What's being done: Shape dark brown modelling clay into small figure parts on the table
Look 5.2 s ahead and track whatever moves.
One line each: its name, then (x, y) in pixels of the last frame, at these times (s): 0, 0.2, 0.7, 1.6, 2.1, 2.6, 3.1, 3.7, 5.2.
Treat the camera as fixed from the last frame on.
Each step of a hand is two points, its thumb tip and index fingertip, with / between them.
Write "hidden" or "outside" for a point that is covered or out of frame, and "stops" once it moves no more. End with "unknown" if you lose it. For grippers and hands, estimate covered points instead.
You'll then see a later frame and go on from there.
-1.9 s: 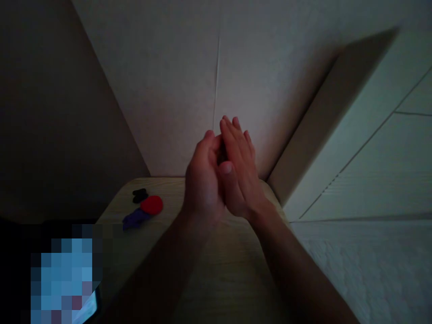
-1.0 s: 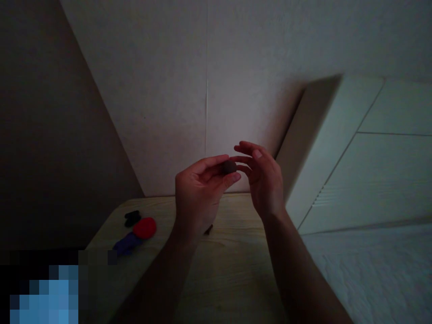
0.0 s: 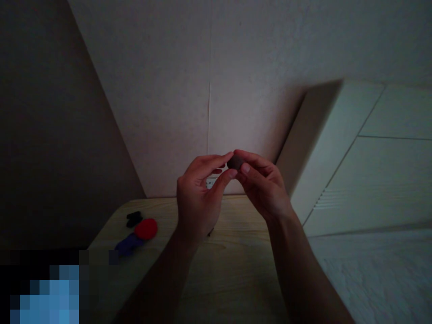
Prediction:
right hand: (241, 166)/(239, 153) (242, 165)/(239, 157) (246, 163)/(236, 157) (243, 165)/(238, 164) (240, 165)/(243, 158) (239, 172)/(239, 175) (237, 168)/(242, 171) (236, 177)/(250, 174) (235, 184)/(241, 161)

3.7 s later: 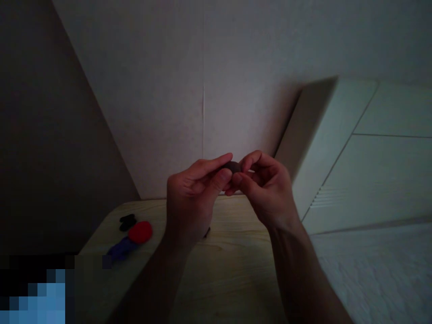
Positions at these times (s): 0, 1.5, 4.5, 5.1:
right hand: (231, 178)/(246, 174) (230, 185)/(236, 161) (192, 244)/(165, 177) (159, 262)/(159, 178)

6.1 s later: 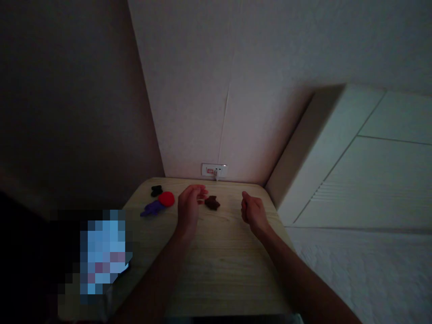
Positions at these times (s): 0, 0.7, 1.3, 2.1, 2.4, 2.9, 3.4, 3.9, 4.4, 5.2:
small dark brown clay ball: hidden (230, 196) (222, 199) (220, 203) stops
large dark brown clay lump: (212, 202) (208, 195) (203, 196) (210, 196) (214, 195) (216, 199) (220, 201) (220, 202) (216, 201) (217, 200)
left hand: (199, 188)/(203, 189) (212, 200)/(207, 187) (213, 197)/(204, 193) (214, 196)/(210, 192) (219, 199)/(214, 190) (223, 203)/(218, 197) (227, 206)/(220, 199) (226, 205)/(220, 202) (223, 199)/(218, 200) (225, 204)/(218, 199)
right hand: (242, 189)/(245, 208) (226, 201)/(227, 194) (222, 205)/(220, 198) (218, 209)/(219, 195) (227, 200)/(224, 191) (222, 205)/(222, 199) (225, 205)/(227, 201) (219, 215)/(224, 204) (220, 206)/(227, 201) (221, 209)/(225, 200)

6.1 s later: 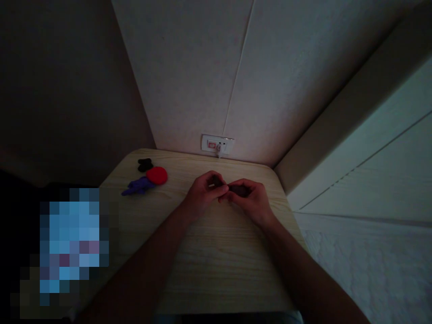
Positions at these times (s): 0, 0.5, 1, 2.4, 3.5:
large dark brown clay lump: (217, 182) (215, 181) (199, 172) (195, 179) (195, 179)
small dark brown clay piece: hidden (229, 188) (236, 181) (238, 191) (225, 179)
left hand: (232, 188)/(222, 184) (228, 185)/(219, 179) (200, 170)/(196, 167) (220, 143)/(222, 146) (220, 171)/(224, 176)
right hand: (223, 197)/(227, 189) (228, 191)/(230, 191) (241, 177)/(237, 177) (240, 174)/(231, 188) (215, 184)/(224, 173)

